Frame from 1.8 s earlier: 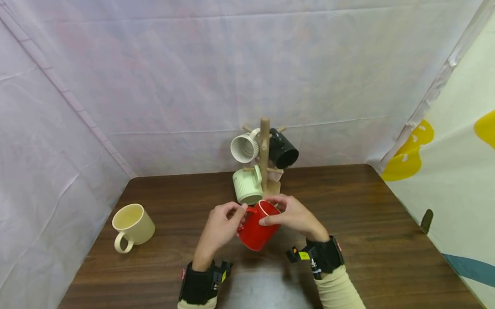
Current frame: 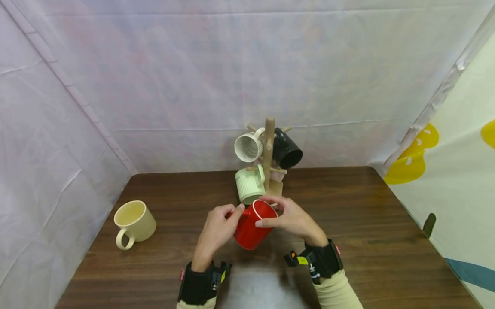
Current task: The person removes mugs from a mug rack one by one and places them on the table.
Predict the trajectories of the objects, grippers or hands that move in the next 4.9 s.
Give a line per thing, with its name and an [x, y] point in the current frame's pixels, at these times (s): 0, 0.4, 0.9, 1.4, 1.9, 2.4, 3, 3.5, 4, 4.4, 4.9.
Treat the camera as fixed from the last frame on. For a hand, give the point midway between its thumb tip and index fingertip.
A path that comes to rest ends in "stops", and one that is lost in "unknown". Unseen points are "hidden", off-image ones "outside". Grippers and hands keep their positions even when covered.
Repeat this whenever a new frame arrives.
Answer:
red mug: [254, 225] [251, 226] [246, 224] [238, 219] [231, 218] [224, 216] [219, 214] [215, 213] [211, 212] [209, 213] [207, 214]
left hand: [238, 214] [236, 214] [231, 213] [221, 210] [213, 209] [204, 209] [201, 206] [194, 207] [190, 207] [186, 208] [185, 208]

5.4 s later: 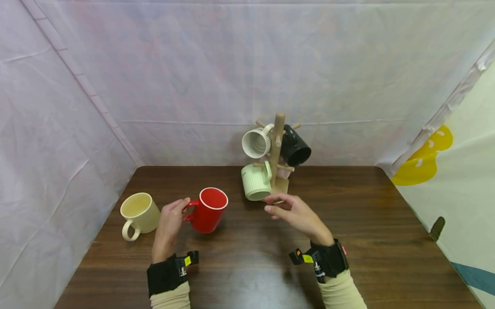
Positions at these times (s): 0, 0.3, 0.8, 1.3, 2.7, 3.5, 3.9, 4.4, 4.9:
red mug: [209, 210] [206, 210] [203, 211] [203, 211] [201, 213] [199, 215] [198, 215] [196, 217] [194, 218]
left hand: [186, 205] [184, 205] [182, 206] [182, 208] [178, 210] [176, 213] [175, 216] [174, 218] [172, 219]

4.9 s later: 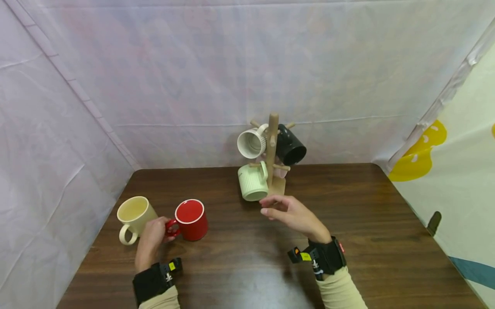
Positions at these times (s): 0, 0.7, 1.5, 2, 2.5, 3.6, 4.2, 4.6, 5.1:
left hand: [169, 222] [168, 223] [166, 221] [162, 216] [157, 211] [180, 199] [187, 198] [192, 198] [203, 199]

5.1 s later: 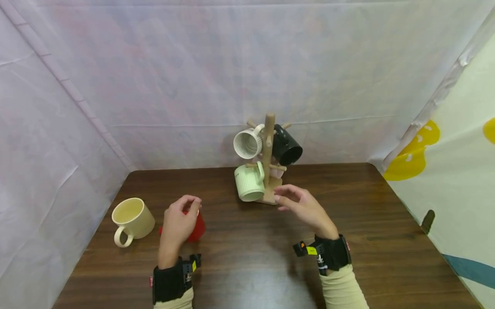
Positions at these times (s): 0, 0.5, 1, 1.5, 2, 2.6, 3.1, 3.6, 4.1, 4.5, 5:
black mug: [286, 146] [286, 146] [286, 146] [286, 146] [286, 146] [286, 146] [286, 147] [287, 146] [291, 145] [296, 145] [307, 148]
left hand: [200, 200] [213, 203] [222, 205] [229, 206] [241, 208] [246, 208] [247, 210] stops
right hand: [273, 194] [285, 182] [291, 165] [295, 156] [292, 151] [286, 147] [287, 147] [287, 145] [294, 143] [301, 143] [312, 148]

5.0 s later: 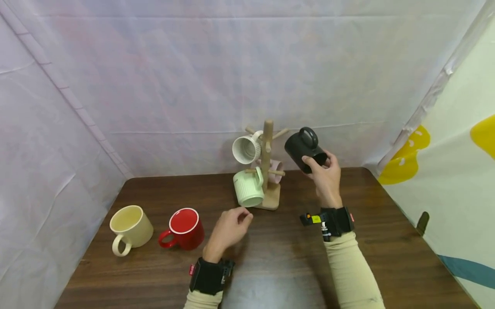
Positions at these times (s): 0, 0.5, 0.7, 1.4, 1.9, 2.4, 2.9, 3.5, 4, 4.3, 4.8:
black mug: [305, 152] [305, 160] [301, 165] [295, 173] [290, 176] [286, 182] [281, 188] [271, 197] [265, 209] [265, 212] [264, 215]
left hand: [250, 217] [247, 216] [246, 216] [242, 213] [244, 208] [247, 199] [252, 187] [253, 179] [251, 184] [254, 190] [258, 196]
right hand: [310, 153] [311, 162] [309, 167] [302, 173] [299, 175] [294, 180] [289, 185] [279, 192] [272, 201] [270, 202] [268, 205]

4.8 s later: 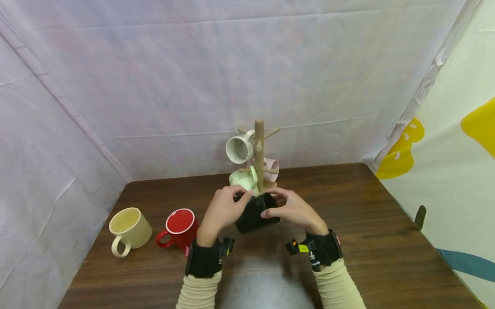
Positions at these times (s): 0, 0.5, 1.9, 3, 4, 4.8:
black mug: [256, 213] [256, 213] [253, 213] [244, 217] [237, 219] [237, 223]
left hand: [250, 195] [251, 199] [240, 201] [223, 210] [218, 212] [218, 214]

